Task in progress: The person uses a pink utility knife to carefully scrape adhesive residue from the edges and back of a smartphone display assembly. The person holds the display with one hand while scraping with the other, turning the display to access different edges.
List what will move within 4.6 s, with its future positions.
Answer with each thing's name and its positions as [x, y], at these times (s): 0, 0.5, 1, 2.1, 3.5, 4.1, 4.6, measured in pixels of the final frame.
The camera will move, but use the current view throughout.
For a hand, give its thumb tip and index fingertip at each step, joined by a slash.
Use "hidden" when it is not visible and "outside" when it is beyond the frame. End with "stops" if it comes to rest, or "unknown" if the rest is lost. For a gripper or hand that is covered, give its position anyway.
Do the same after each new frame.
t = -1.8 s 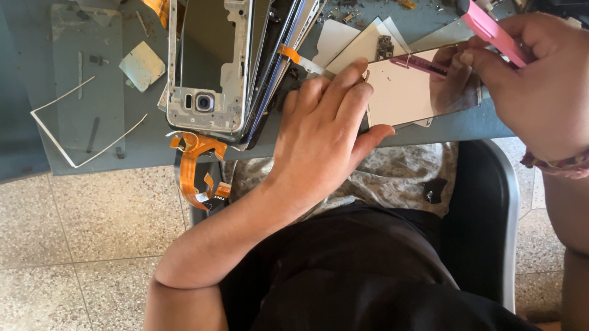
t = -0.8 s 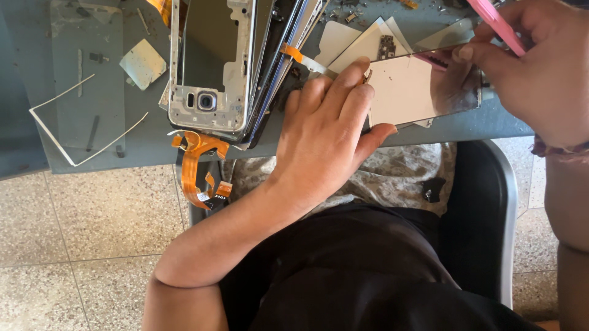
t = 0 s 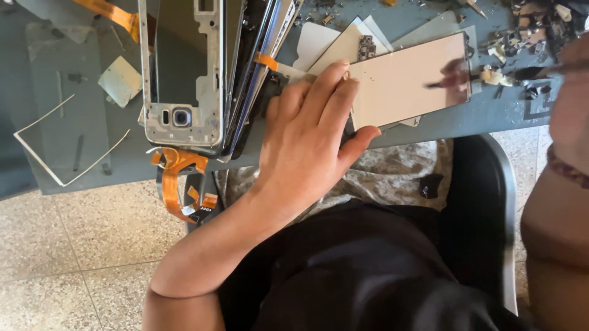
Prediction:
pink utility knife: [522, 54] [542, 79] [538, 81] [547, 74] [547, 151] [511, 188] [505, 189]
left hand: [371, 130]/[353, 82] [369, 136]/[352, 86] [371, 140]/[351, 88] [376, 146]/[350, 69] [375, 142]/[345, 79] [375, 142]/[347, 79] [375, 144]/[352, 84]
right hand: [561, 59]/[558, 55] [510, 78]/[521, 73] [504, 76]/[516, 68] [536, 80]/[542, 80] [510, 122]/[523, 118] [473, 139]/[483, 145] [465, 136]/[475, 145]

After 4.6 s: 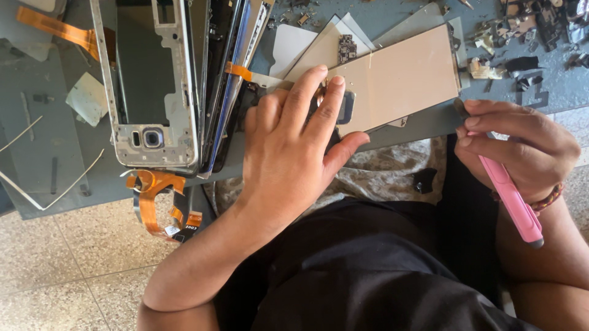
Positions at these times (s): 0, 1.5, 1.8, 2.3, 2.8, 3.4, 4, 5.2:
pink utility knife: [500, 179] [544, 132] [554, 115] [535, 123] [535, 126] [547, 118] [559, 68] [573, 92]
smartphone display assembly: [388, 81] [388, 81] [386, 80] [388, 80] [387, 79] [385, 80] [405, 79] [377, 107]
left hand: [366, 141]/[338, 81] [365, 139]/[335, 84] [366, 137]/[337, 83] [369, 137]/[338, 84] [369, 138]/[338, 83] [366, 135]/[336, 84] [361, 132]/[342, 81] [303, 130]/[311, 123]
right hand: [458, 127]/[468, 136] [505, 101]/[520, 98] [548, 99]/[525, 108] [527, 96]/[477, 91] [504, 109]/[466, 84] [517, 98]/[498, 71] [495, 87]/[496, 76] [516, 94]/[507, 82]

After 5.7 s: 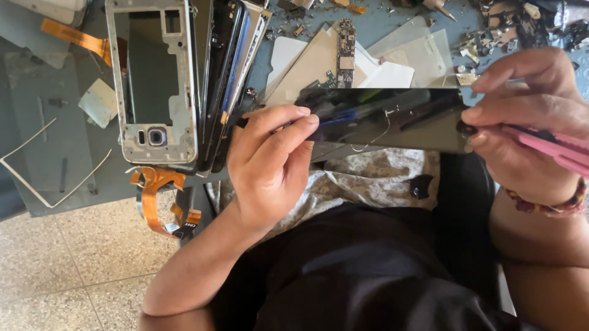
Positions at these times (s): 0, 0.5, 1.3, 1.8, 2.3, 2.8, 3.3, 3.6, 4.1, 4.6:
pink utility knife: [548, 147] [550, 146] [569, 85] [551, 66] [548, 78] [536, 68] [542, 69] [543, 68] [481, 75] [448, 73]
smartphone display assembly: [377, 120] [378, 119] [376, 106] [362, 110] [349, 120] [345, 120] [347, 119] [353, 118] [341, 104] [343, 97]
left hand: [307, 132]/[312, 120] [311, 125]/[308, 115] [302, 118]/[297, 108] [295, 124]/[293, 119] [279, 133]/[286, 131] [277, 142]/[285, 140] [277, 140]/[290, 146] [283, 140]/[293, 145] [299, 129]/[302, 124] [325, 148]/[309, 126]
right hand: [468, 134]/[473, 109] [473, 121]/[466, 113] [505, 66]/[492, 65] [492, 88]/[478, 72] [490, 113]/[476, 78] [466, 117]/[462, 78] [482, 97]/[490, 82] [484, 98]/[486, 94] [435, 79]/[438, 71] [435, 76]/[442, 70]

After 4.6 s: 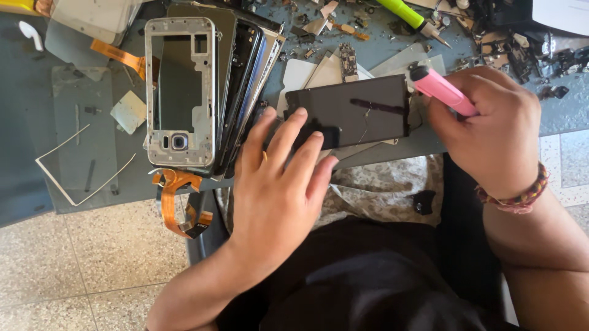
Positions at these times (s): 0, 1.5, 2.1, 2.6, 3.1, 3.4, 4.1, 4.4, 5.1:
pink utility knife: [448, 95] [528, 153] [478, 192] [472, 192] [469, 186] stops
left hand: [330, 161]/[316, 139] [417, 175]/[412, 99] [412, 177]/[410, 100] [412, 175]/[412, 100] [411, 173]/[415, 91] stops
right hand: [435, 97]/[442, 92] [514, 155]/[505, 148] [430, 149]/[441, 153] [430, 148]/[437, 152] [430, 148]/[437, 151] [428, 148]/[434, 152] stops

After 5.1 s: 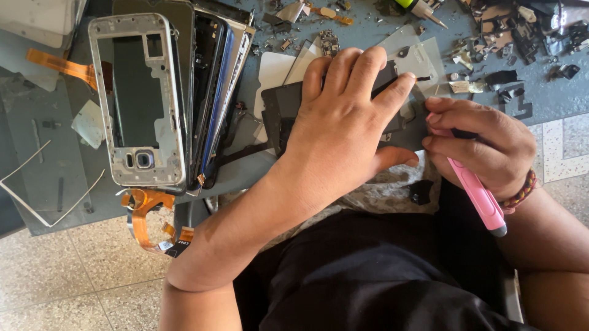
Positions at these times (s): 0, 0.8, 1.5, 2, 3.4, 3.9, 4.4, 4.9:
pink utility knife: [466, 177] [460, 178] [464, 181] [464, 180] [528, 180] [434, 133] [423, 136] [423, 131]
left hand: [411, 166]/[407, 77] [414, 163]/[407, 78] [413, 163]/[407, 79] [413, 163]/[406, 78] [406, 155]/[402, 72] [408, 148]/[404, 71] [402, 138]/[406, 69] [392, 121]/[405, 67]
right hand: [421, 135]/[429, 139] [420, 141]/[422, 141] [419, 135]/[427, 142] [416, 133]/[426, 142] [461, 119]/[460, 121] [432, 99]/[432, 78] [427, 109]/[433, 84] [425, 99]/[430, 80]

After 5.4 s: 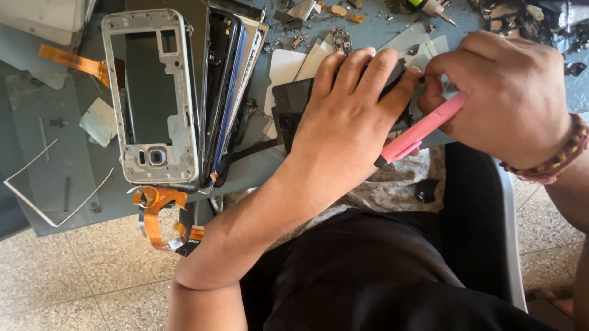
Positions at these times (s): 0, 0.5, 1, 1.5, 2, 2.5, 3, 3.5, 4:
pink utility knife: [429, 125] [424, 134] [420, 133] [425, 123] [428, 119] [426, 126] [419, 125] [422, 115] [424, 107]
left hand: [394, 116]/[410, 67] [402, 133]/[410, 66] [396, 119]/[410, 64] [414, 139]/[410, 66] [417, 147]/[410, 70] [391, 117]/[403, 68] [414, 147]/[408, 64] [415, 148]/[409, 65] [415, 153]/[408, 65]
right hand: [424, 86]/[433, 75] [433, 106]/[434, 82] [435, 102]/[441, 79] [432, 91]/[437, 77] [427, 88]/[436, 76] [428, 94]/[430, 73] [433, 88]/[438, 77] [431, 85]/[435, 72] [424, 81]/[430, 68]

